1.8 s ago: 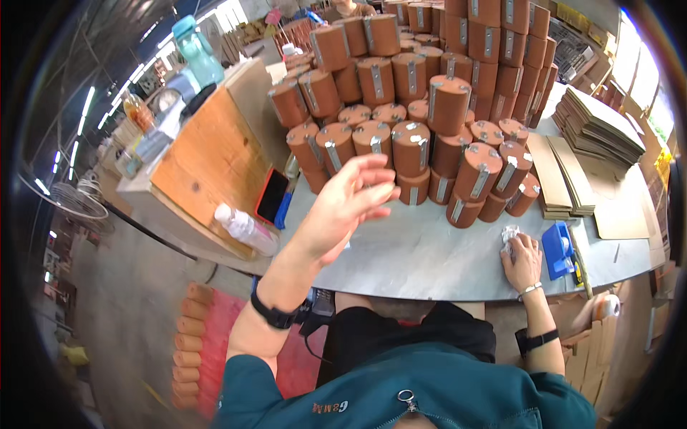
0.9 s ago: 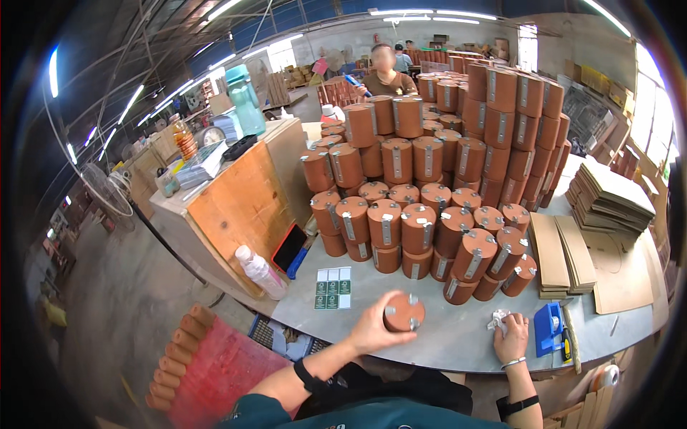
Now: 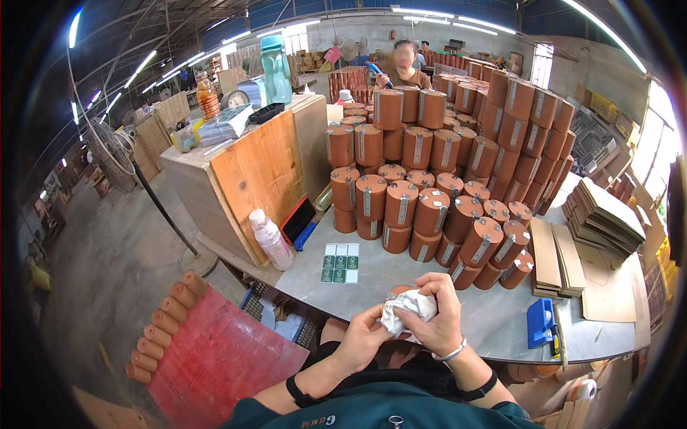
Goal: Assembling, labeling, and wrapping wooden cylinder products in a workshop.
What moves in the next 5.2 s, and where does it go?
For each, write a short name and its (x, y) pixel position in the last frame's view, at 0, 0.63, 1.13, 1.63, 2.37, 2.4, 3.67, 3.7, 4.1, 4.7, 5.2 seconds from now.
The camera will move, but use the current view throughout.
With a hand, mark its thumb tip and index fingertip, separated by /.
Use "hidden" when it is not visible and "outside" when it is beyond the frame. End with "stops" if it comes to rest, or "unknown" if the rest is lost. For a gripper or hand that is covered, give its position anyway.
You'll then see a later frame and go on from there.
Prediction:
brown wooden cylinder with metal strip: (400, 294) (400, 294) (398, 306) (401, 299) (408, 297) (409, 297) (416, 296) (419, 295) (411, 301) (405, 297) (397, 299)
white cloth rag: (408, 310) (422, 315) (412, 281) (428, 312) (443, 333) (446, 334) (476, 322) (482, 318) (474, 315) stops
black and yellow screwdriver: (556, 343) (556, 343) (556, 343) (556, 343) (556, 343) (556, 343) (556, 343) (556, 343) (556, 343) (582, 333) (446, 301)
left hand: (398, 322)/(405, 310) (415, 316)/(430, 311) (401, 323)/(388, 289) (410, 325)/(393, 282) (402, 323)/(422, 311) (402, 323)/(420, 310) (404, 324)/(422, 312) (404, 324)/(422, 313) (393, 316)/(403, 309) (414, 329)/(396, 287) (419, 321)/(396, 285)
right hand: (394, 313)/(418, 295) (413, 325)/(429, 297) (412, 292)/(414, 271) (431, 325)/(428, 287) (443, 344)/(446, 310) (444, 344)/(447, 311) (471, 328)/(479, 309) (475, 326)/(485, 306) (496, 319)/(520, 300) (576, 337)/(582, 336) (457, 307)/(453, 292)

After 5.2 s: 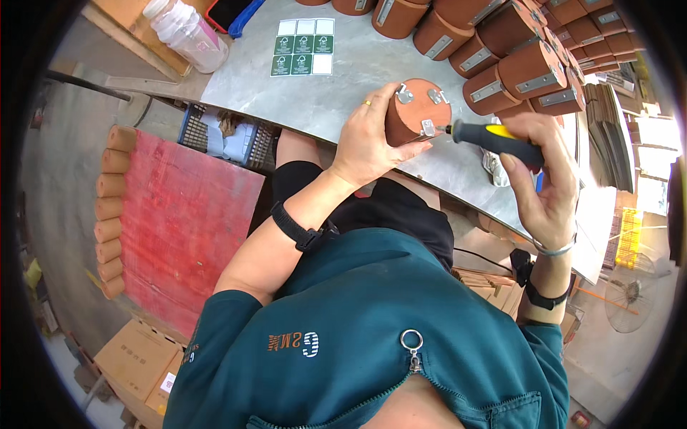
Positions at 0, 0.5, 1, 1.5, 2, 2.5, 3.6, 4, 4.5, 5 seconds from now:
black and yellow screwdriver: (494, 138) (481, 124) (471, 121) (446, 114) (442, 114) (449, 108) (500, 166) (494, 165) (494, 122) (486, 115)
left hand: (425, 146)/(397, 84) (427, 149)/(398, 85) (429, 150)/(399, 85) (424, 148)/(401, 85) (424, 146)/(402, 84) (422, 142)/(399, 79) (403, 135)/(416, 120) (401, 138)/(422, 130) (418, 142)/(393, 78) (423, 144)/(398, 82)
right hand: (510, 155)/(514, 131) (499, 141)/(497, 114) (484, 129)/(486, 102) (479, 123)/(460, 98) (480, 129)/(459, 121) (438, 101)/(464, 93) (513, 154)/(512, 158) (508, 156)/(510, 158) (485, 126)/(506, 104) (481, 116)/(503, 96)

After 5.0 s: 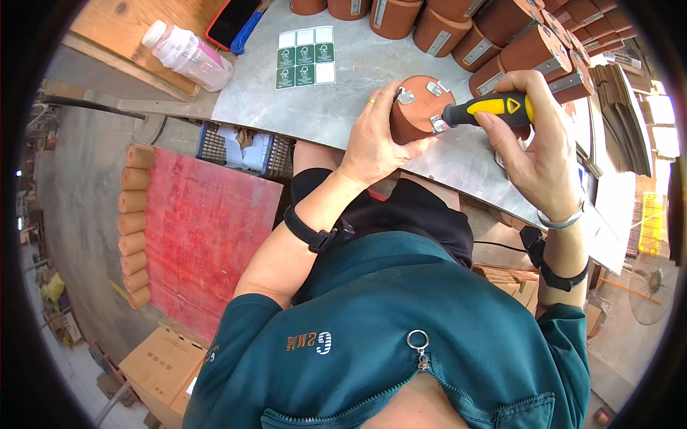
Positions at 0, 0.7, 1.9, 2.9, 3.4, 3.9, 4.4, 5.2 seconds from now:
brown wooden cylinder with metal strip: (421, 109) (421, 110) (419, 110) (422, 110) (424, 107) (414, 104) (452, 126) (400, 108)
black and yellow screwdriver: (486, 110) (477, 96) (464, 99) (457, 108) (526, 178) (535, 160) (540, 168) (540, 168)
left hand: (433, 144)/(402, 83) (431, 145)/(403, 83) (428, 143)/(405, 81) (433, 144)/(409, 76) (422, 141)/(434, 122) (430, 144)/(410, 87) (431, 106)/(435, 113) (372, 80)/(409, 88)
right hand: (482, 112)/(503, 89) (474, 100)/(483, 73) (492, 112)/(454, 71) (500, 129)/(491, 114) (521, 189)/(535, 176) (535, 171)/(542, 165) (458, 137)/(479, 101) (575, 202)/(578, 199)

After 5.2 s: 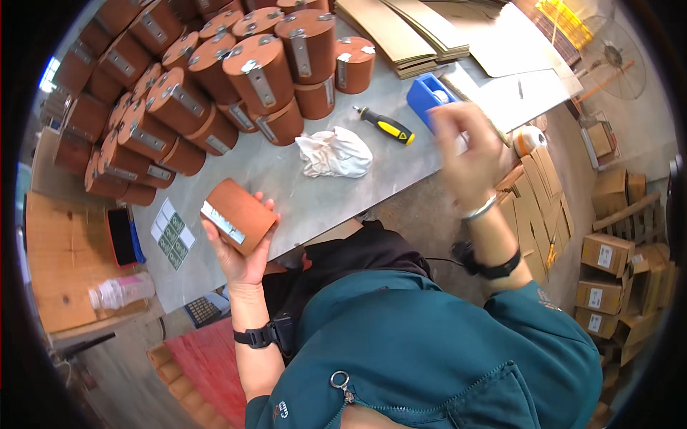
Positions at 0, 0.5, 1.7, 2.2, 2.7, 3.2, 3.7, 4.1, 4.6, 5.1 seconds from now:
brown wooden cylinder with metal strip: (238, 217) (228, 229) (242, 221) (243, 227) (249, 205) stops
thin metal blade: (521, 90) (521, 90) (521, 90) (520, 83) (461, 105) (165, 274) (172, 266) (174, 262) (180, 261) (184, 273)
left hand: (200, 227)/(235, 191) (192, 237)/(227, 198) (202, 226)/(245, 194) (203, 236)/(245, 202) (214, 221)/(248, 179) (219, 222)/(244, 185) (219, 219)/(243, 180) (225, 216)/(241, 180) stops
right hand: (437, 121)/(437, 114) (479, 95)/(478, 94) (530, 104)/(530, 100) (513, 102)/(514, 103) (535, 64)/(533, 63) (279, 199)/(266, 190) (264, 201)/(250, 198) (266, 203)/(250, 197) (271, 209)/(247, 196) (287, 217)/(262, 205)

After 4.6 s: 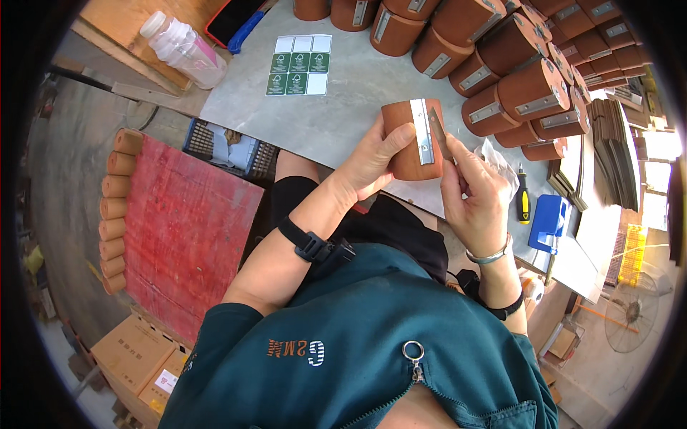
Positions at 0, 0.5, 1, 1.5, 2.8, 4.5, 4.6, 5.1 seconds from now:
brown wooden cylinder with metal strip: (414, 139) (415, 139) (418, 139) (409, 136) (398, 137) (405, 145) stops
thin metal blade: (439, 134) (440, 152) (446, 176) (491, 166) (422, 144) (425, 176) (427, 177) (428, 184)
left hand: (411, 124)/(420, 111) (413, 125)/(419, 112) (415, 124)/(420, 111) (398, 117)/(417, 111) (395, 112)/(400, 109) (413, 134)/(396, 114) (414, 135)/(397, 114) (411, 127)/(398, 113)
right hand: (448, 166)/(449, 138) (449, 184)/(449, 156) (453, 208)/(454, 180) (484, 195)/(488, 182) (432, 177)/(437, 173) (432, 206)/(438, 202) (432, 209)/(439, 203) (435, 215)/(442, 211)

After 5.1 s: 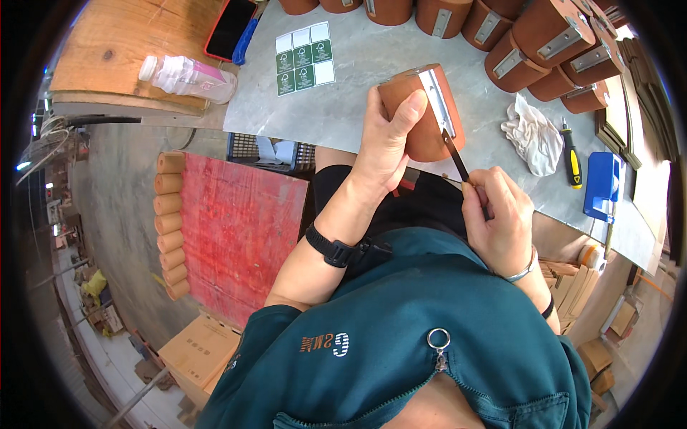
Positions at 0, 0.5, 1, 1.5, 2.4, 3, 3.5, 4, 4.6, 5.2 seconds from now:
brown wooden cylinder with metal strip: (423, 113) (428, 111) (409, 107) (414, 113) stops
thin metal blade: (455, 156) (507, 155) (500, 124) (456, 115) (408, 151) (458, 125) (496, 132) (461, 114) (453, 119) (447, 123)
left hand: (420, 97)/(411, 84) (390, 97)/(414, 75) (421, 134)/(376, 95) (428, 145)/(382, 94) stops
right hand: (469, 190)/(474, 185) (507, 189)/(511, 191) (503, 158)/(507, 152) (468, 148)/(467, 132) (437, 180)/(434, 167) (469, 160)/(476, 110) (503, 154)/(500, 124) (467, 130)/(469, 124) (461, 137)/(460, 125) (454, 143)/(453, 131)

